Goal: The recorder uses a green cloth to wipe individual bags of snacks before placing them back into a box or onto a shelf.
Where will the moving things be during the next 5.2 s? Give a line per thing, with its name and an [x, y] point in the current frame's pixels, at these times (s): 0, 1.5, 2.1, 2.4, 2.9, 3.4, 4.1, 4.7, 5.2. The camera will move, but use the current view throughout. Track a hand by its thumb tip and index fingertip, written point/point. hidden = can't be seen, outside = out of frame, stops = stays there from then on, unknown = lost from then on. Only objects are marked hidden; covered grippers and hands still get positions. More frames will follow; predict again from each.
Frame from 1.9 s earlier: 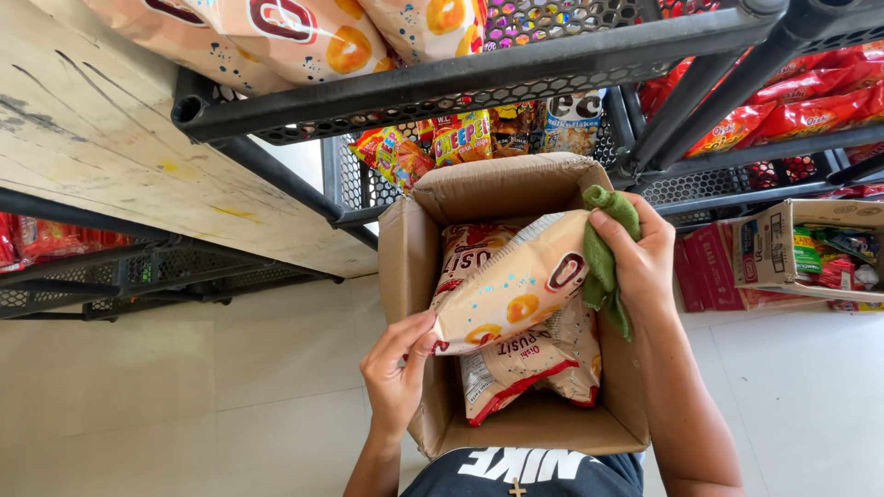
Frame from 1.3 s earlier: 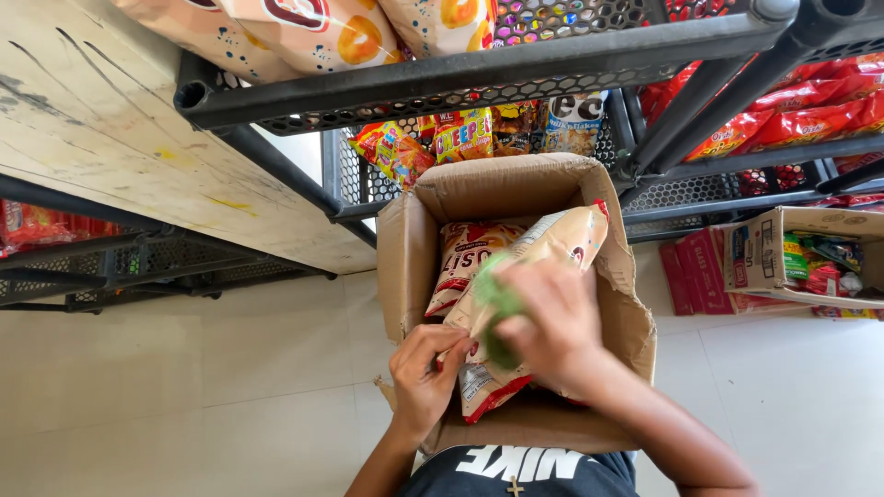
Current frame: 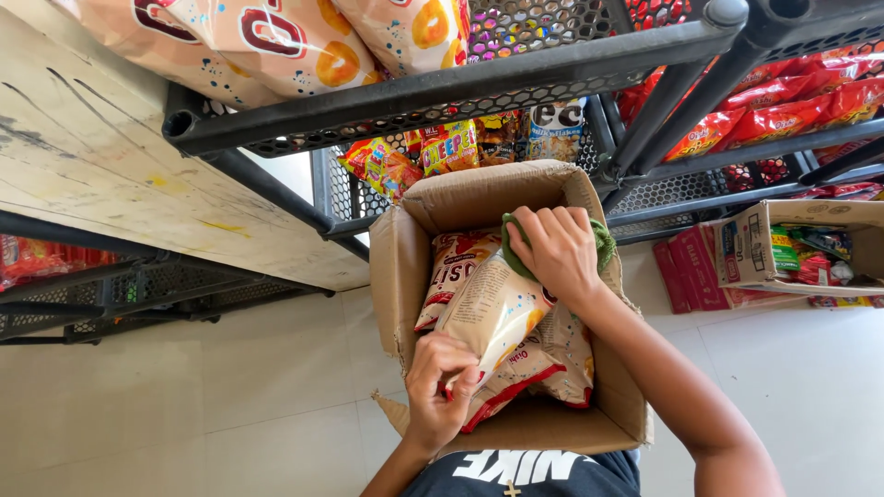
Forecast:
green cloth: [532, 246] [550, 245] [526, 256] [471, 304] [482, 281] [495, 317] [492, 324] [544, 319] [636, 333]
beige Oishi O-Pusit snack bag: [495, 306] [462, 307] [480, 304] [470, 338] [460, 331] [460, 349] [463, 363] [471, 357] [459, 346]
left hand: [481, 368]/[478, 366] [379, 341]/[398, 314] [407, 328]/[380, 287] [472, 342]/[450, 302] [479, 331]/[448, 279] [466, 316]/[452, 293] [454, 327]/[448, 312] [432, 346]/[431, 338] [346, 353]/[346, 338]
right hand: [512, 219]/[518, 209] [537, 244]/[532, 203] [517, 275]/[519, 236] [461, 327]/[470, 278] [473, 317]/[471, 240] [481, 323]/[480, 291] [483, 332]/[477, 291] [551, 326]/[531, 291] [637, 330]/[627, 301]

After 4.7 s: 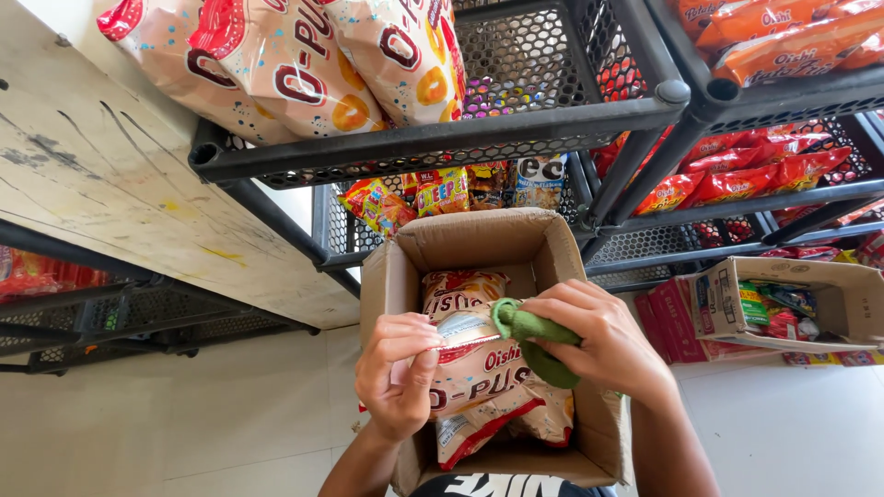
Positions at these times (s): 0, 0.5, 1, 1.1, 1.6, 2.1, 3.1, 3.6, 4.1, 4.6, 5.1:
green cloth: [535, 335] [615, 352] [592, 363] [596, 364] [573, 350] [407, 387] [431, 263] [480, 259] [526, 224] [462, 295] [439, 287]
beige Oishi O-Pusit snack bag: [470, 366] [460, 356] [478, 370] [480, 362] [534, 244] [416, 301] [461, 355] [481, 332] [479, 317] [454, 315] [474, 325]
left hand: [437, 352]/[437, 344] [365, 351]/[365, 339] [419, 332]/[414, 325] [425, 311]/[425, 303] [497, 398]/[484, 310] [364, 331]/[377, 294] [454, 336]/[451, 287] [458, 359]/[454, 298] [460, 343]/[479, 338] [432, 318]/[458, 324] [455, 354]/[461, 321]
right hand: [540, 343]/[523, 310] [616, 350]/[606, 324] [585, 408]/[573, 311] [581, 357]/[576, 327] [558, 329]/[578, 313] [399, 398]/[382, 364] [434, 264]/[426, 231] [482, 261]/[482, 235] [541, 205]/[597, 175] [447, 317]/[457, 258] [438, 285]/[429, 258]

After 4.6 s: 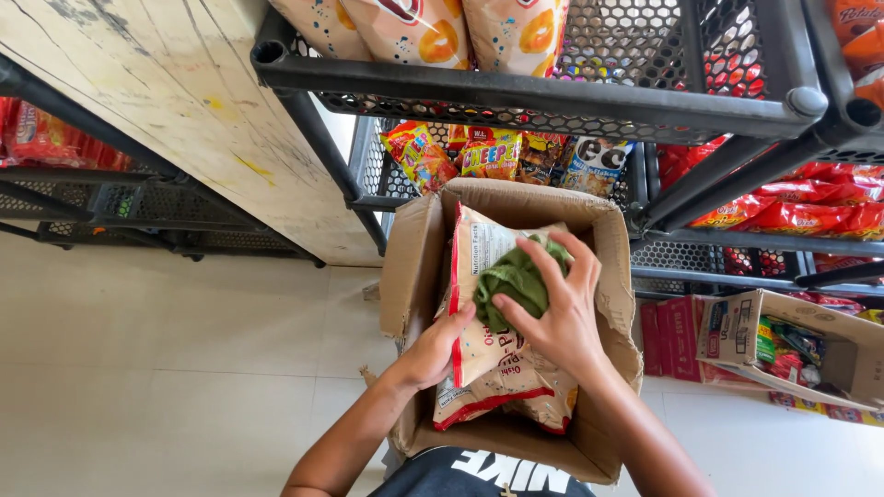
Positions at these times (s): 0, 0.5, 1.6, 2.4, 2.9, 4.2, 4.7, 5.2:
green cloth: [514, 279] [493, 265] [524, 245] [446, 274] [419, 324] [505, 235] [478, 269] [464, 301]
beige Oishi O-Pusit snack bag: [497, 297] [518, 313] [514, 339] [518, 305] [457, 230] [463, 261] [485, 261] [486, 254]
left hand: [471, 294]/[495, 306] [489, 337]/[498, 303] [474, 367]/[497, 304] [475, 350]/[499, 342] [410, 304]/[437, 288] [429, 284]/[440, 260] [438, 301]/[477, 286] [434, 309]/[465, 292]
right hand: [493, 297]/[519, 238] [491, 261]/[491, 231] [515, 253]/[524, 222] [440, 292]/[417, 234] [411, 350]/[404, 307] [496, 236]/[507, 207] [472, 274]/[475, 244] [455, 314]/[455, 280]

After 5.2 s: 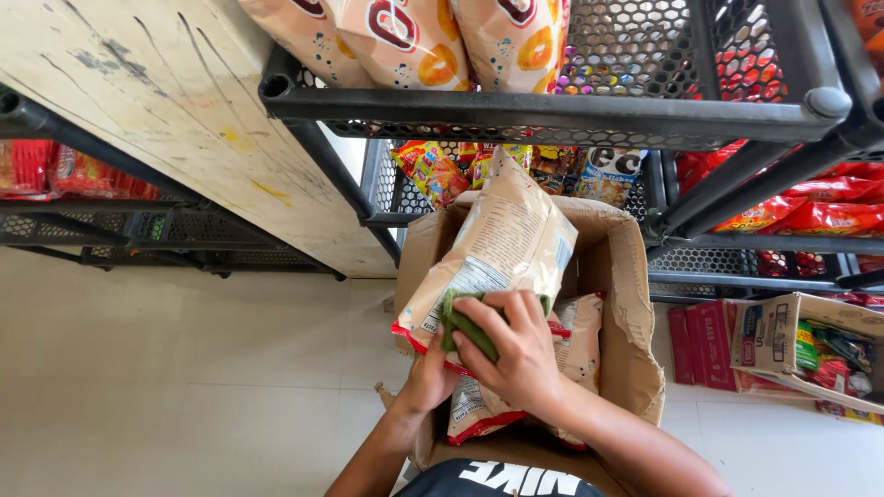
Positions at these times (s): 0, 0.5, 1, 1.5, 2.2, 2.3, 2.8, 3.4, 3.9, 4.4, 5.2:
green cloth: [470, 320] [479, 298] [499, 294] [536, 259] [527, 264] [500, 286] [532, 264] [500, 287] [528, 270] [478, 356] [518, 288]
beige Oishi O-Pusit snack bag: [490, 269] [497, 266] [513, 273] [499, 304] [480, 300] [476, 296] [466, 279] [467, 279] [478, 281] [552, 294] [534, 325]
left hand: [441, 327]/[472, 307] [474, 346]/[490, 319] [483, 363]/[500, 374] [460, 349]/[483, 316] [420, 340]/[455, 307] [410, 335]/[449, 304] [386, 325]/[426, 293] [393, 324]/[431, 291] [440, 329]/[422, 286] [465, 373]/[480, 351] [490, 382]/[510, 356]
right hand: [461, 334]/[458, 300] [465, 317]/[474, 279] [488, 304]/[492, 275] [539, 256]/[549, 231] [523, 274]/[537, 239] [498, 303]/[506, 263] [527, 272]/[541, 239] [495, 297]/[500, 262] [528, 270]/[537, 243] [461, 386]/[461, 340] [507, 293]/[511, 276]

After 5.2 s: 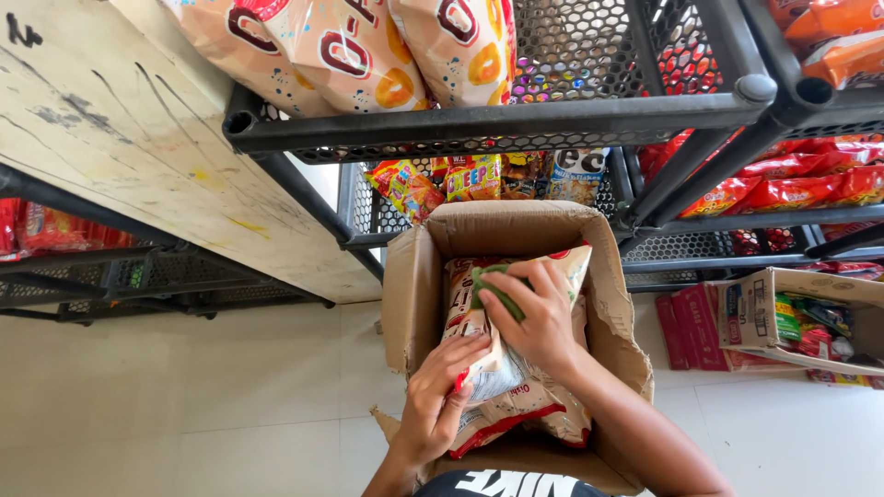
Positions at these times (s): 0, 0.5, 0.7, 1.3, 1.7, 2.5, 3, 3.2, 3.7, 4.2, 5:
green cloth: [493, 287] [481, 336] [452, 365] [487, 346] [470, 339] [516, 319] [530, 302] [550, 291] [548, 295] [527, 326] [583, 367]
beige Oishi O-Pusit snack bag: [511, 320] [531, 302] [528, 302] [526, 306] [526, 309] [495, 342] [494, 351] [488, 349] [489, 355] [491, 357] [498, 346]
left hand: [475, 379]/[491, 352] [472, 357]/[456, 343] [454, 364]/[447, 345] [454, 355]/[458, 346] [450, 352]/[452, 347] [443, 382]/[451, 374] [453, 389]/[461, 380] [452, 388]/[458, 379] [445, 390]/[451, 381] [447, 391]/[453, 382] [332, 356]/[330, 346]
right hand: [484, 293]/[485, 276] [503, 327]/[479, 280] [455, 401]/[430, 334] [499, 356]/[471, 318] [472, 363]/[455, 306] [512, 299]/[505, 274] [486, 294]/[484, 262] [502, 274]/[504, 248] [487, 301]/[487, 275] [507, 318]/[500, 294] [552, 340]/[557, 319]

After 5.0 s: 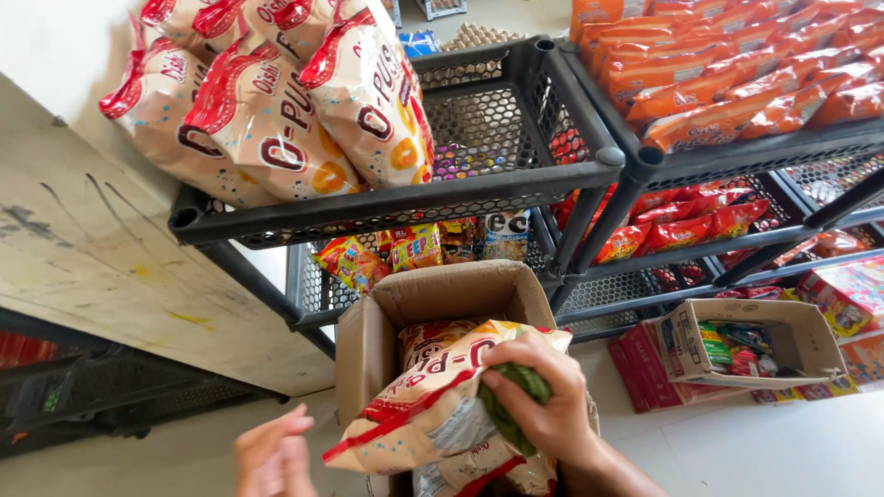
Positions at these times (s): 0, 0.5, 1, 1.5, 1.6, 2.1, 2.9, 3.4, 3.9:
green cloth: [514, 400] [493, 337] [497, 337] [471, 366] [461, 361] [462, 339] [468, 373] [467, 359] [448, 386]
beige Oishi O-Pusit snack bag: [442, 393] [428, 373] [436, 367] [489, 368] [484, 372] [468, 375] [473, 380] [464, 382] [487, 362]
left hand: [296, 436]/[292, 426] [305, 448]/[337, 383] [383, 374]/[389, 348] [446, 388]/[448, 353] [444, 399]/[445, 355] [429, 383]/[423, 355] [446, 401]/[436, 381] [435, 398]/[434, 393] [439, 407]/[447, 399]
right hand: [487, 382]/[486, 362] [476, 302]/[472, 292] [485, 297]/[481, 287] [440, 390]/[478, 359] [439, 379]/[452, 337] [448, 345]/[455, 311] [453, 376]/[459, 354] [455, 363]/[463, 341] [426, 395]/[433, 365]

